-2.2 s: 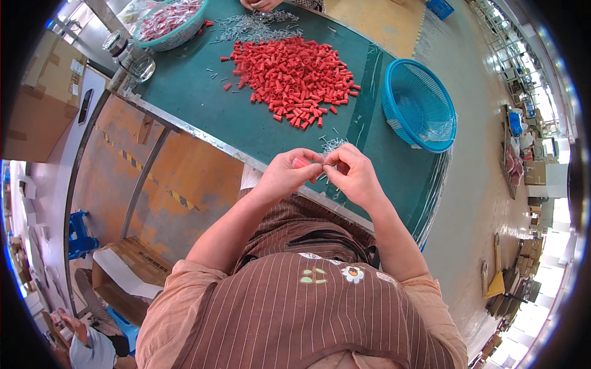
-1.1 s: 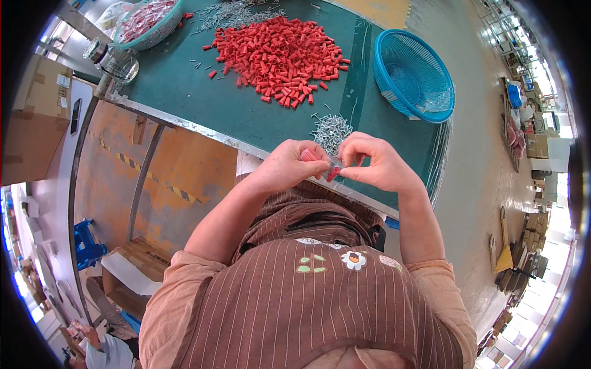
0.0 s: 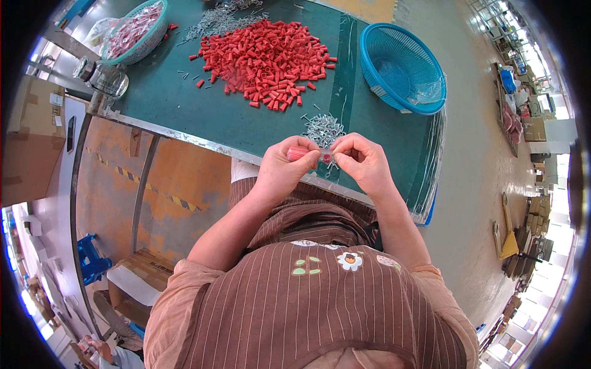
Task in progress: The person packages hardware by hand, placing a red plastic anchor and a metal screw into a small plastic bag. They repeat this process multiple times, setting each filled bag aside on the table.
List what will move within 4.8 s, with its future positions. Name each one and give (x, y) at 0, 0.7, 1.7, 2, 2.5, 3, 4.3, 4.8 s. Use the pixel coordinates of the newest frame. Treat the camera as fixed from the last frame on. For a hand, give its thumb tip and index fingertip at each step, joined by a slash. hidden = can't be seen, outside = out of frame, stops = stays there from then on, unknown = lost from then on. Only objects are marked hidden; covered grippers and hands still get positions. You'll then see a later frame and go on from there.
stack of small clear bags with red strips: (296, 154) (311, 156) (325, 150) (321, 155) (310, 156) (296, 154) (313, 168) (306, 167)
small clear bag with anchor and screw: (326, 157) (334, 161) (324, 175) (322, 178) (332, 168) (341, 159) hidden hidden
left hand: (318, 153)/(317, 153) (334, 158)/(332, 158) (333, 160)/(335, 145) (335, 157)/(338, 147) (331, 157)/(326, 163) (323, 155)/(315, 165) (327, 172)/(321, 173) (325, 168)/(321, 170)
right hand: (337, 157)/(335, 156) (340, 163)/(342, 161) (347, 167)/(346, 155) (338, 164)/(337, 156) (334, 160)/(332, 154) (339, 157)/(337, 145) (336, 169)/(335, 168) (329, 178)/(327, 176)

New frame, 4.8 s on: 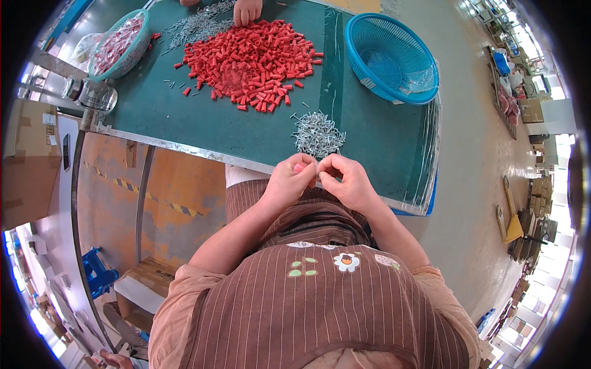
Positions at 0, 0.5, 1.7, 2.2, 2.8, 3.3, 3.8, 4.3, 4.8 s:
stack of small clear bags with red strips: (299, 167) (289, 161) (283, 159) (281, 160) (279, 160) (281, 159) (282, 156) (303, 142) (299, 142)
small clear plastic bag: (317, 170) (307, 161) (302, 161) (300, 162) (298, 161) (300, 160) (301, 158) (317, 138) (319, 144)
small metal screw: hidden hidden hidden hidden hidden (342, 138) (344, 135) (319, 139) hidden
left hand: (318, 167)/(315, 169) (301, 162)/(300, 161) (296, 161)/(292, 162) (293, 162)/(291, 164) (291, 161)/(289, 162) (294, 161)/(290, 162) (295, 157)/(291, 159) (318, 148)/(313, 151) (312, 147)/(309, 148)
right hand: (323, 177)/(321, 174) (330, 142)/(330, 135) (352, 139)/(350, 132) (355, 140)/(353, 138) (352, 141)/(354, 142) (350, 141)/(351, 141) (347, 140)/(346, 141) (323, 149)/(323, 143) (327, 153)/(324, 140)

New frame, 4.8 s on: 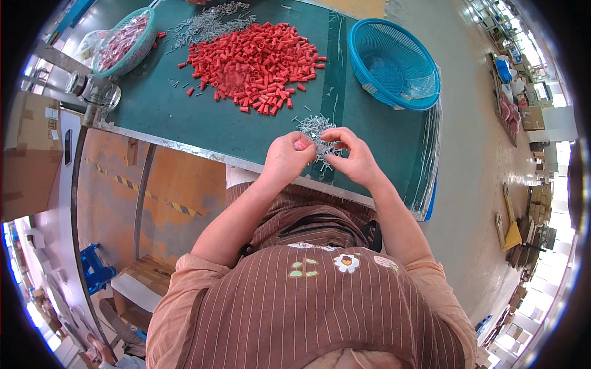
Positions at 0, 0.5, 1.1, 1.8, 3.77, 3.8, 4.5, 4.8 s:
stack of small clear bags with red strips: (300, 145) (295, 143) (289, 141) (213, 123) (280, 130) (282, 130) (288, 133) (294, 133)
small clear plastic bag: (319, 148) (318, 147) (307, 146) (243, 118) (306, 130) (306, 130) (309, 135) (312, 143)
red plastic anchor: hidden hidden hidden (288, 97) hidden hidden (308, 134) (310, 148)
left hand: (313, 150)/(310, 150) (305, 144)/(301, 145) (302, 144)/(298, 146) (235, 119)/(231, 126) (298, 133)/(297, 136) (298, 133)/(297, 136) (304, 134)/(300, 138) (311, 138)/(308, 141)
right hand: (327, 156)/(325, 143) (330, 154)/(329, 150) (317, 155)/(315, 148) (293, 99)/(291, 92) (326, 132)/(320, 120) (325, 133)/(319, 122) (321, 131)/(321, 125) (323, 147)/(318, 139)

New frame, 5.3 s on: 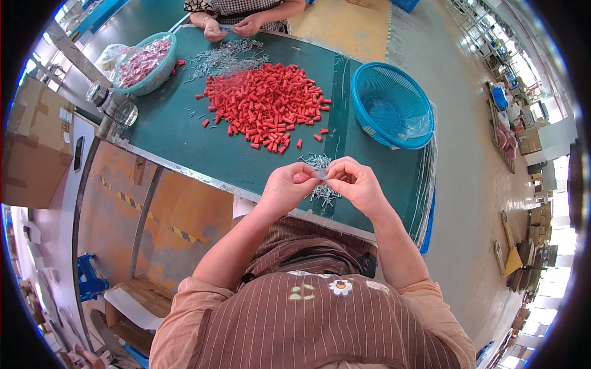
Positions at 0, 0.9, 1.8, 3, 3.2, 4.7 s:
small clear plastic bag: (321, 176) (323, 178) (379, 190) hidden hidden hidden
small clear plastic bag: hidden hidden hidden (325, 179) (324, 194) (311, 181)
right hand: (329, 185)/(328, 180) (332, 179)/(335, 169) (389, 188)/(392, 177) (331, 177)/(329, 177) (332, 192)/(332, 188) (317, 187)/(316, 183)

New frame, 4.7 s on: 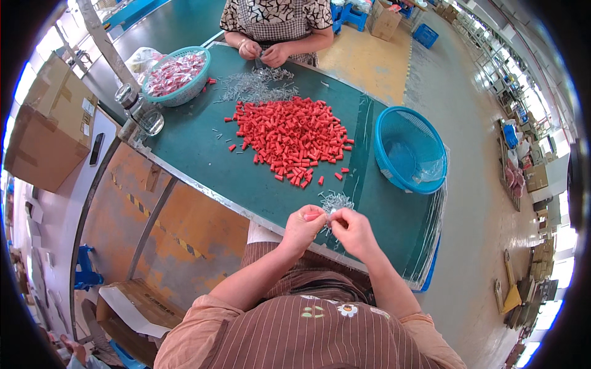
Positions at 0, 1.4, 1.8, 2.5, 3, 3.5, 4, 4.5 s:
stack of small clear bags with red strips: (310, 217) (291, 212) stops
small clear plastic bag: (330, 218) (298, 203) stops
left hand: (329, 216)/(326, 217) (296, 209)/(294, 204) stops
right hand: (334, 224)/(333, 220) (330, 166)/(332, 157) (332, 140)/(331, 138) (341, 134)/(341, 135) (355, 155)/(353, 155) (354, 144)/(355, 144) (349, 183)/(349, 183) (334, 203)/(326, 200)

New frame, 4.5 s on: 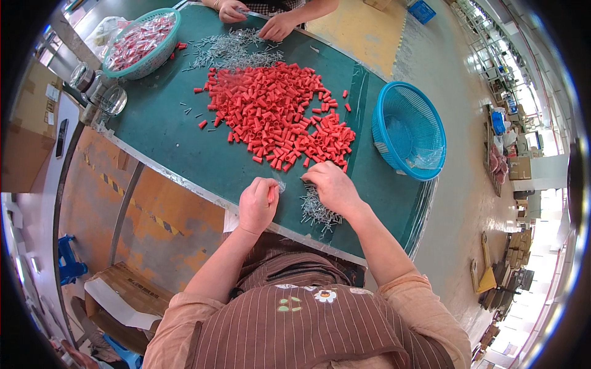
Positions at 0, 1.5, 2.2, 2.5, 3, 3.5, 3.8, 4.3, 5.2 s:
stack of small clear bags with red strips: (272, 195) (269, 196) (299, 217) (290, 217) hidden hidden hidden hidden hidden
small clear plastic bag: (280, 185) (278, 187) (313, 213) (306, 217) hidden hidden hidden hidden hidden
bunch of red plastic anchors: (331, 141) (333, 153) (339, 149) stops
left hand: (276, 189)/(275, 187) (274, 191)/(273, 188) (310, 214)/(305, 211) (303, 217)/(298, 217) (304, 212)/(300, 206) (308, 205)/(305, 200) (308, 207)/(305, 203) (309, 207)/(305, 201) (310, 214)/(306, 210)
right hand: (320, 186)/(310, 182) (328, 132)/(325, 120) (313, 220)/(316, 218) (321, 221)/(322, 216) (334, 192)/(335, 189) (347, 186)/(344, 182) (345, 189)/(343, 185) (350, 189)/(347, 185) (340, 204)/(344, 199)

